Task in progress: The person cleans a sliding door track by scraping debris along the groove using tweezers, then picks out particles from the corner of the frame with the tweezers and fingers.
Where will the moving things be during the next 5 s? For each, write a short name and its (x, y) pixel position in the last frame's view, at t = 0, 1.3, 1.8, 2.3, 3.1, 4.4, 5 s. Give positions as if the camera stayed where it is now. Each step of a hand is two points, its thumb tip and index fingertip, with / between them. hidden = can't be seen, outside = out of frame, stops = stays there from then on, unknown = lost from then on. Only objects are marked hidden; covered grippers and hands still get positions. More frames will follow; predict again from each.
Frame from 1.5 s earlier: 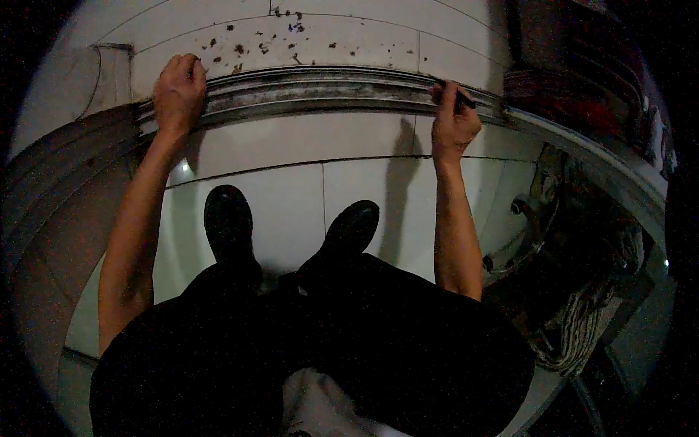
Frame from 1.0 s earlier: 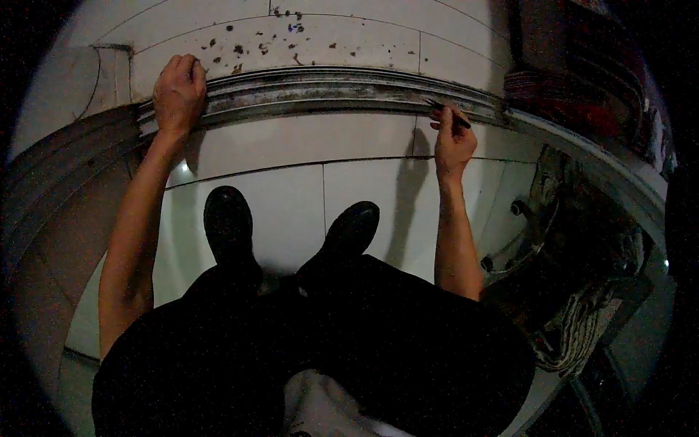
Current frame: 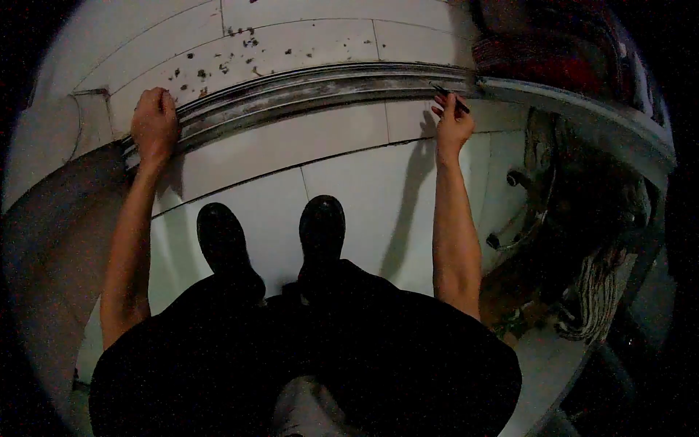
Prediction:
black tweezers: (452, 98) (451, 78) (459, 107) stops
right hand: (453, 96)/(447, 93) (451, 75)/(446, 70) (458, 103)/(454, 98) stops

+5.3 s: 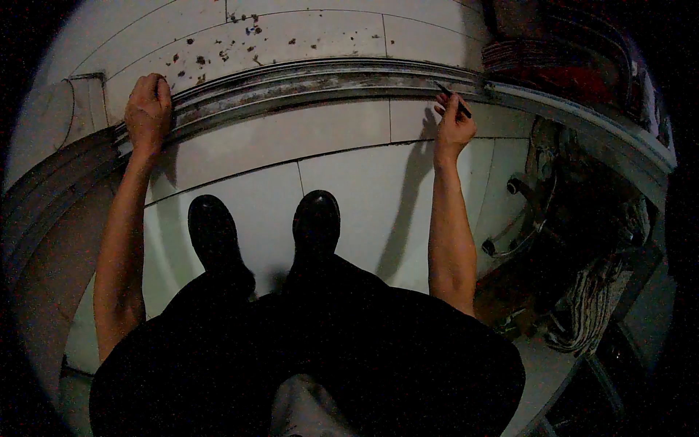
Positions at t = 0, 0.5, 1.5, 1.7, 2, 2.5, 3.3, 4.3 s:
black tweezers: (454, 101) (456, 100) (466, 102) (462, 102) (460, 98) (471, 100) (451, 79) (485, 98)
right hand: (455, 96)/(449, 93) (455, 96)/(449, 92) (466, 95)/(458, 94) (459, 94)/(452, 94) (455, 92)/(450, 94) (466, 91)/(458, 93) (456, 76)/(448, 73) (478, 90)/(474, 92)

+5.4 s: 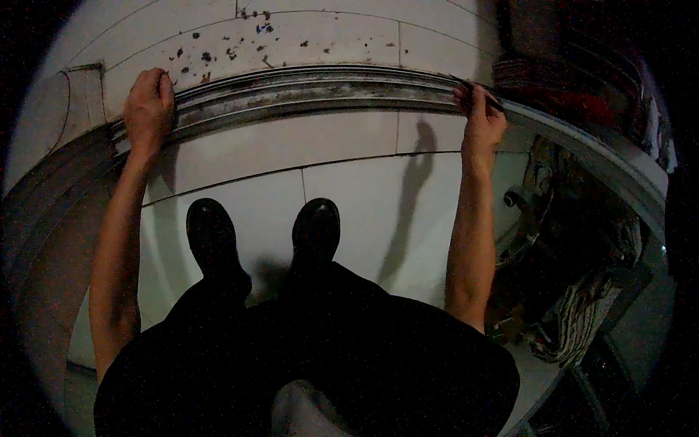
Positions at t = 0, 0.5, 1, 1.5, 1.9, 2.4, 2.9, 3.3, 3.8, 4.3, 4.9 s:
black tweezers: (481, 94) (474, 99) (467, 90) (463, 90) (465, 91) (460, 89) (472, 89) (463, 88) (480, 103) (462, 96) (450, 89)
right hand: (476, 88)/(468, 87) (467, 90)/(463, 91) (459, 84)/(456, 88) (460, 81)/(454, 86) (459, 84)/(457, 88) (452, 82)/(451, 89) (470, 81)/(461, 82) (460, 82)/(457, 82) (477, 95)/(467, 96) (457, 89)/(452, 90) (443, 81)/(439, 83)

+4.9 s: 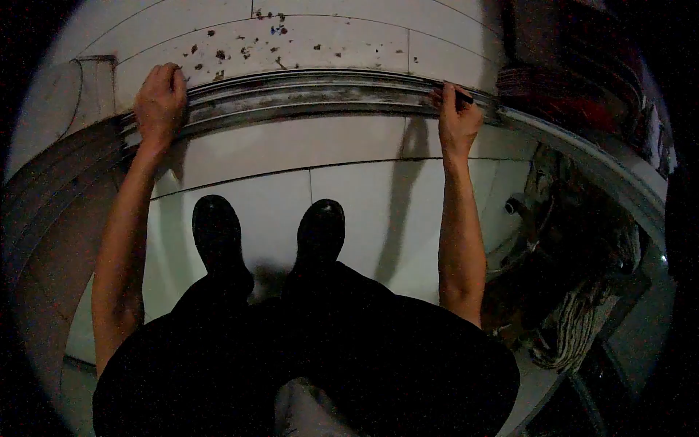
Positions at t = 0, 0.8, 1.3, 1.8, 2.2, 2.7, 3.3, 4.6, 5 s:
black tweezers: (455, 93) (457, 80) (442, 85) (416, 81) (420, 76) (421, 86) (396, 83) (406, 85) (384, 81)
right hand: (448, 85)/(444, 87) (458, 72)/(445, 69) (439, 78)/(432, 79) (405, 74)/(405, 76) (416, 66)/(405, 68) (412, 76)/(406, 77) (385, 77)/(387, 80) (396, 77)/(393, 79) (376, 75)/(376, 76)

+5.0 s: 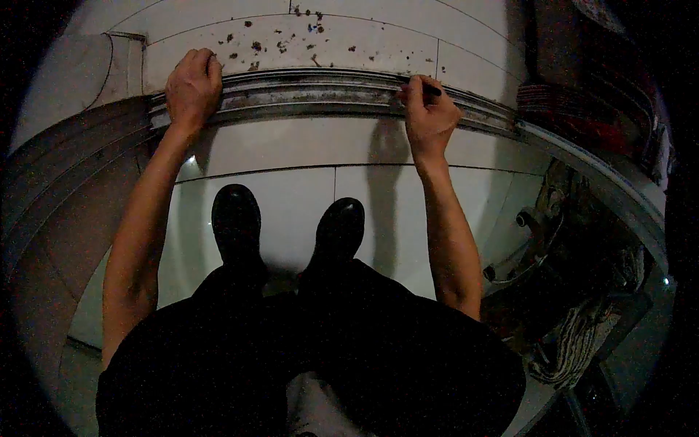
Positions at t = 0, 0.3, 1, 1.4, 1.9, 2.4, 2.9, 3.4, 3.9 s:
black tweezers: (422, 85) (417, 84) (433, 84) (431, 93) (403, 81) (426, 82) (495, 125) (508, 128) (512, 122)
right hand: (414, 79)/(414, 80) (406, 78)/(407, 80) (429, 76)/(425, 78) (423, 83)/(418, 85) (393, 75)/(396, 75) (420, 74)/(417, 75) (497, 121)/(489, 117) (508, 123)/(504, 121) (507, 113)/(501, 117)

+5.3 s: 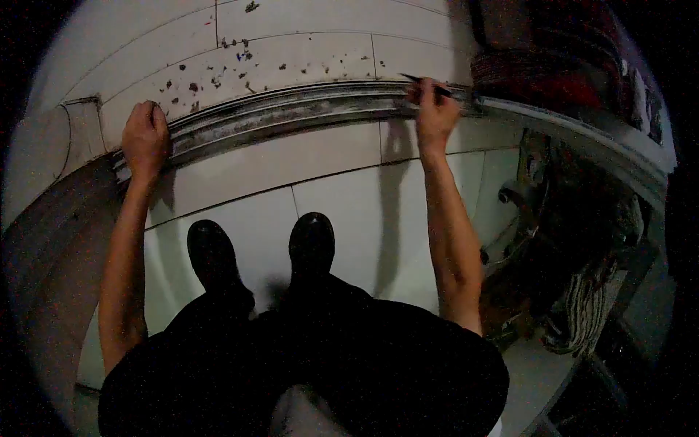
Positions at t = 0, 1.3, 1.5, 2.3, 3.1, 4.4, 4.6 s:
black tweezers: (429, 85) (456, 98) (438, 93) (436, 77) (476, 108) (480, 99) (480, 102)
right hand: (429, 80)/(423, 82) (451, 90)/(445, 92) (433, 86)/(428, 90) (428, 72)/(420, 70) (474, 103)/(467, 103) (474, 92)/(470, 96) (472, 94)/(471, 100)

